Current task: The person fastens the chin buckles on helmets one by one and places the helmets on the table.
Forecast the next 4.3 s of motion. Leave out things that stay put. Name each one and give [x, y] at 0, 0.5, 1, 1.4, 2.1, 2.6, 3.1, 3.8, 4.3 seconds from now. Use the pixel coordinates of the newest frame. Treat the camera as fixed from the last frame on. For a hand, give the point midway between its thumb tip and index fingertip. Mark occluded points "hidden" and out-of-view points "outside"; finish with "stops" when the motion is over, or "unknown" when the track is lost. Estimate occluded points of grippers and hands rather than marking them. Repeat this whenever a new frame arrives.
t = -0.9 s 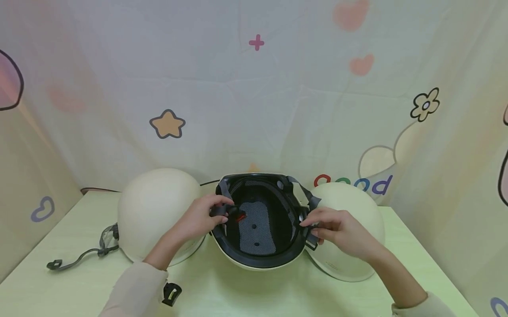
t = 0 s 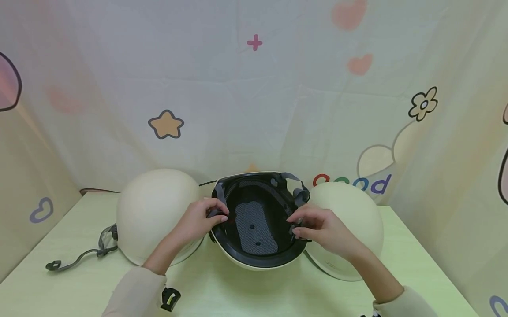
left hand: [232, 213] [232, 213] [233, 212] [234, 214] [235, 213] [235, 217] [237, 214] [246, 214] [247, 214]
right hand: [291, 223] [286, 229] [285, 232] [285, 233] [285, 235] [284, 230] [282, 224] [278, 221] [274, 223]

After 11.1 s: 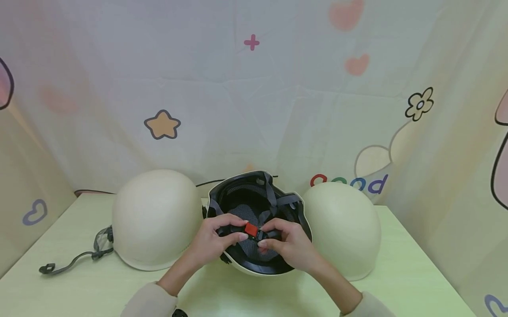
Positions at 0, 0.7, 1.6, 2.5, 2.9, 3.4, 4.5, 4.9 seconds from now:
left hand: [250, 226] [251, 225] [222, 223] [216, 233] stops
right hand: [262, 234] [263, 232] [281, 223] [263, 244] [252, 255] [253, 257] [259, 254] [261, 234]

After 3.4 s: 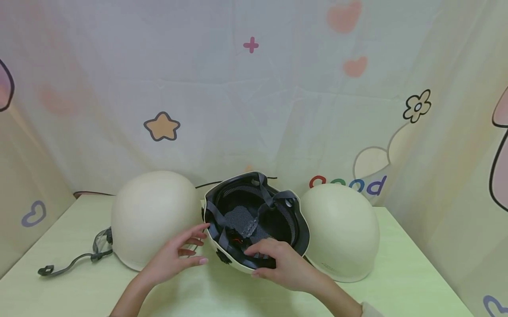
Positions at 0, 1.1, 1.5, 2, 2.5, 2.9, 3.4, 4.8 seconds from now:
cream helmet with chin strap: [256, 224] [256, 221] [252, 221] [248, 223] [253, 221] [253, 220] [253, 218] [271, 212]
left hand: [215, 234] [214, 234] [215, 231] [211, 222] [215, 220] [217, 219] [218, 218] [230, 217]
right hand: [252, 258] [258, 255] [260, 235] [275, 210] [282, 208] [284, 209] [281, 210] [314, 198]

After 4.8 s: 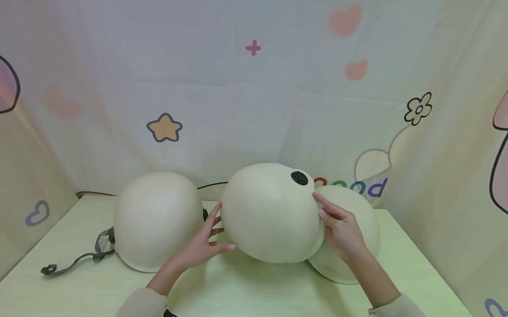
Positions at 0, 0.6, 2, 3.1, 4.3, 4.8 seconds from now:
cream helmet with chin strap: [272, 213] [271, 213] [263, 224] [252, 223] [249, 227] [249, 227]
left hand: [232, 217] [231, 216] [225, 214] [225, 209] [200, 231] [154, 228]
right hand: [315, 200] [315, 201] [301, 215] [288, 227] [286, 220] [252, 231]

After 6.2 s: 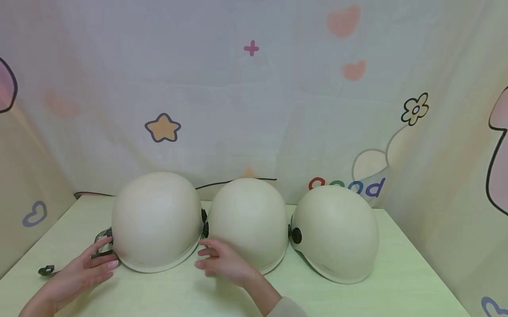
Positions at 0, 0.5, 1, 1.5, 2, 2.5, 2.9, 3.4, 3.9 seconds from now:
cream helmet with chin strap: [156, 222] [156, 222] [157, 222] [156, 221] [158, 216] [158, 216] [154, 215] [155, 212] [162, 215]
left hand: [125, 244] [127, 244] [126, 245] [124, 244] [129, 239] [128, 237] [126, 227] [129, 215] [145, 217]
right hand: [203, 245] [201, 241] [199, 243] [199, 243] [200, 242] [200, 243] [199, 241] [202, 221] [205, 213]

